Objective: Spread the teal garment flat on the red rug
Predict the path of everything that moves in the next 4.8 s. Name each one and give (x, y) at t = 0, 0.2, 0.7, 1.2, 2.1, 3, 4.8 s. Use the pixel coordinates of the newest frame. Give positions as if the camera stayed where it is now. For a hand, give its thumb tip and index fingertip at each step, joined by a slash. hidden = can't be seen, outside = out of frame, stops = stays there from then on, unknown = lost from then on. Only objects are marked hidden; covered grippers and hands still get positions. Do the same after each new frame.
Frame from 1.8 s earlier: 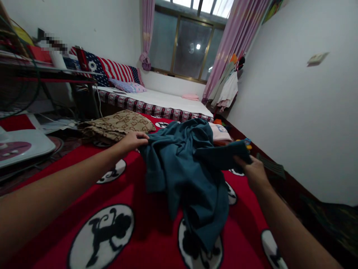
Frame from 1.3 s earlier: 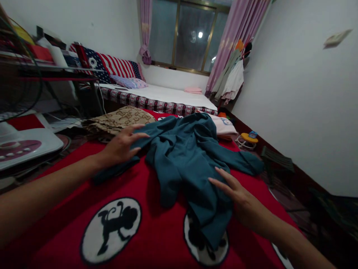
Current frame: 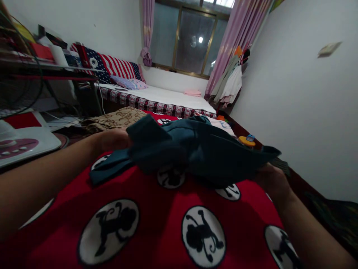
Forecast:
teal garment: (193, 149) (175, 186) (176, 184) (179, 185) (179, 196) (177, 189) (169, 180)
left hand: (143, 141)/(145, 141) (131, 172)/(138, 166) (148, 145)/(147, 134) (140, 135)/(143, 131) (134, 183)/(132, 183) (153, 142)/(154, 140) (122, 142)/(135, 130)
right hand: (250, 161)/(241, 162) (250, 166)/(239, 174) (215, 176)/(217, 166) (235, 177)/(232, 175) (239, 205)/(236, 200) (228, 156)/(229, 158) (190, 153)/(192, 148)

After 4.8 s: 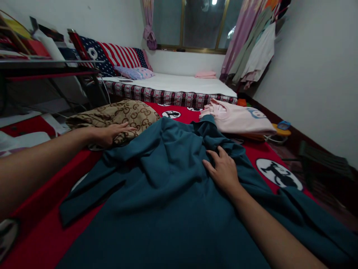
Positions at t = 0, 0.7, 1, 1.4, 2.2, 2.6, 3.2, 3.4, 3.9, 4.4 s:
teal garment: (176, 198) (177, 198) (176, 194) (179, 186) (185, 205) (187, 207) stops
folded brown patterned cloth: (116, 118) (117, 118) (119, 117) (129, 111) (124, 115) stops
left hand: (117, 148)/(132, 130) (124, 138)/(132, 127) (131, 129)/(132, 118) (152, 117)/(148, 109) (201, 154)/(198, 138) (193, 160)/(190, 150) stops

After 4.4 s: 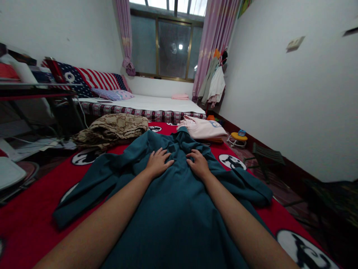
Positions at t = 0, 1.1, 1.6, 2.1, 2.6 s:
right hand: (188, 159)/(186, 157) (187, 174)/(185, 165) stops

